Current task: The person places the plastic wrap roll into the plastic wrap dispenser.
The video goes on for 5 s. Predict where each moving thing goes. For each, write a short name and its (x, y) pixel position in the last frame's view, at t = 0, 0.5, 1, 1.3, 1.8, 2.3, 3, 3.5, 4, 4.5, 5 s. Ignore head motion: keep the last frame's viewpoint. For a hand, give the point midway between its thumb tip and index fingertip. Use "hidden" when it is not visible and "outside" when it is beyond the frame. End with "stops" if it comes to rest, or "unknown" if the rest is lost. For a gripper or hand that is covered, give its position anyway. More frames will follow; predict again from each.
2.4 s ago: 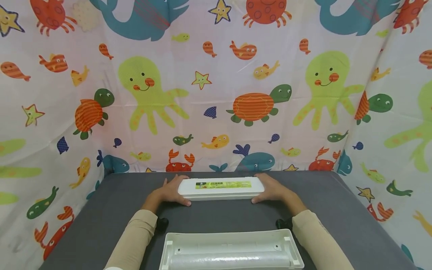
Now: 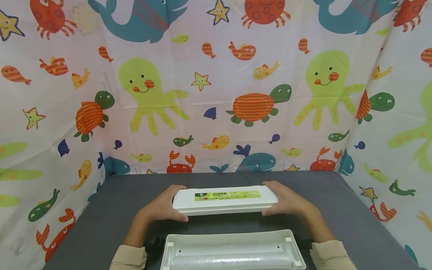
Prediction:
white dispenser lid with green label: (225, 199) (226, 199) (227, 204) (227, 210) (228, 220) (228, 227) (229, 234) (228, 237) (230, 240) stops
left hand: (190, 202) (190, 203) (189, 209) (187, 216) (186, 226) (186, 234) (187, 242) (186, 244) (187, 246) (189, 246) (191, 247)
right hand: (263, 197) (265, 197) (268, 202) (269, 208) (270, 219) (272, 227) (274, 237) (274, 239) (274, 243) (270, 243) (270, 243)

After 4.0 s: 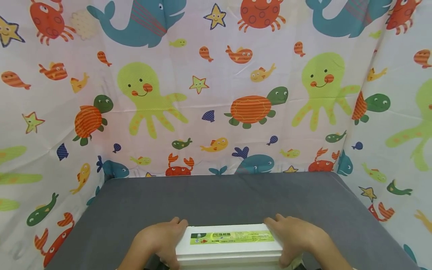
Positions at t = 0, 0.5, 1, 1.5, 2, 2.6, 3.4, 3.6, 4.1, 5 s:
white dispenser lid with green label: (229, 241) (228, 242) (229, 242) (229, 242) (227, 245) (229, 250) (229, 247) (229, 247) (229, 248) (229, 251)
left hand: (186, 248) (188, 248) (190, 249) (191, 250) (186, 250) (188, 255) (189, 251) (190, 251) (190, 252) (195, 251)
right hand: (273, 244) (269, 244) (269, 244) (269, 243) (266, 248) (268, 251) (268, 250) (268, 250) (267, 251) (263, 248)

